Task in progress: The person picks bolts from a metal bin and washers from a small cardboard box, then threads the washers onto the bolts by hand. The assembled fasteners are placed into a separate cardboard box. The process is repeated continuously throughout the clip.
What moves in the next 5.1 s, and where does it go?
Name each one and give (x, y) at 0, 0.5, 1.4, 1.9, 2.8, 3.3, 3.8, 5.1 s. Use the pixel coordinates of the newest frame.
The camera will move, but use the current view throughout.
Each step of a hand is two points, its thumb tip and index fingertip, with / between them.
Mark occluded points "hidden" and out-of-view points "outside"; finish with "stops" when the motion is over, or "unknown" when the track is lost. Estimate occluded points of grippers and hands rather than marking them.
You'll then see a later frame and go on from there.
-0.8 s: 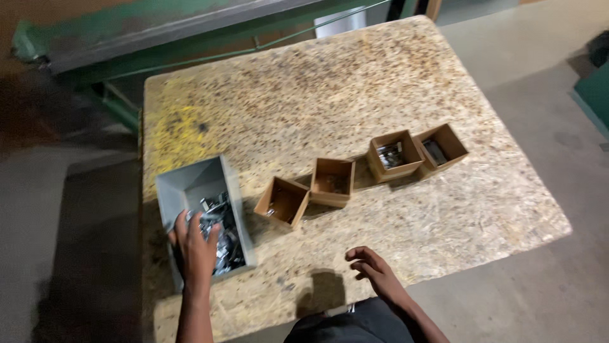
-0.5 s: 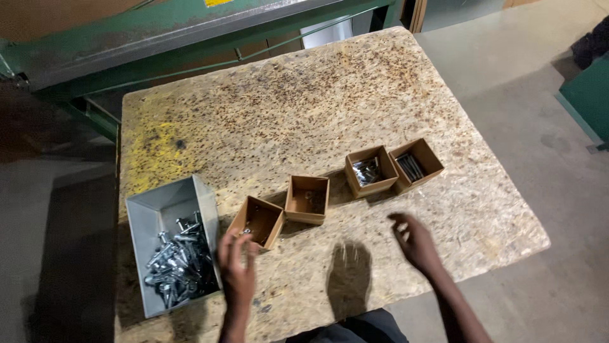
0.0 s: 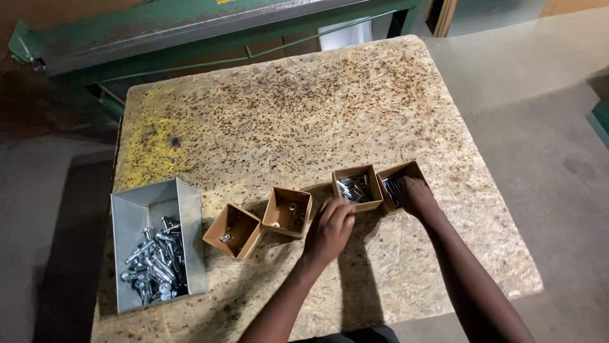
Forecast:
shiny metal sleeve: hidden hidden (346, 195) (349, 235) (354, 244) (359, 247) (363, 246) (336, 234)
dark threaded bolt: hidden hidden (412, 184) (384, 231) (363, 244) (361, 248) (365, 246) (338, 234)
left hand: (354, 218)/(354, 212) (345, 194)/(348, 202) (351, 199)/(353, 195) (342, 238)/(345, 234) (356, 243)/(360, 239) (300, 197)/(299, 199) (290, 198)/(293, 202) (323, 235)/(322, 227)
right hand: (398, 193)/(398, 187) (388, 190)/(393, 175) (408, 182)/(406, 172) (403, 220)/(395, 215) (374, 239)/(360, 227) (372, 245)/(365, 250) (374, 246)/(368, 247) (349, 237)/(344, 232)

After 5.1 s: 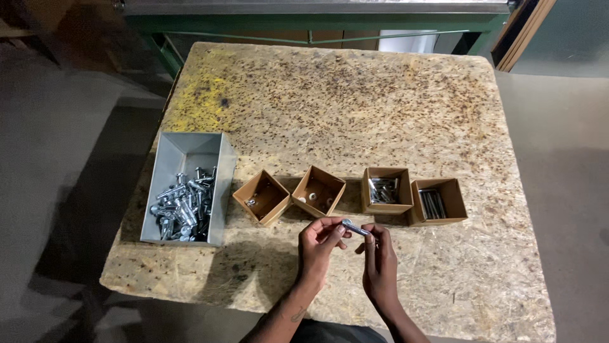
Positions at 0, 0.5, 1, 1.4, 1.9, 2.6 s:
shiny metal sleeve: (357, 230) (330, 230) (321, 245) (315, 250) (314, 250) (289, 253)
dark threaded bolt: (359, 231) (332, 231) (321, 246) (315, 251) (314, 251) (291, 254)
small metal washer: (345, 224) (318, 225) (320, 240) (316, 245) (314, 244) (285, 249)
left hand: (344, 228)/(344, 220) (315, 229)/(319, 223) (274, 200)/(276, 193) (276, 206)/(278, 210) (276, 201)/(277, 201) (274, 244)/(277, 244)
right hand: (369, 236)/(364, 231) (343, 237)/(340, 229) (323, 248)/(323, 248) (317, 253)/(320, 256) (315, 257)/(320, 258) (291, 257)/(288, 252)

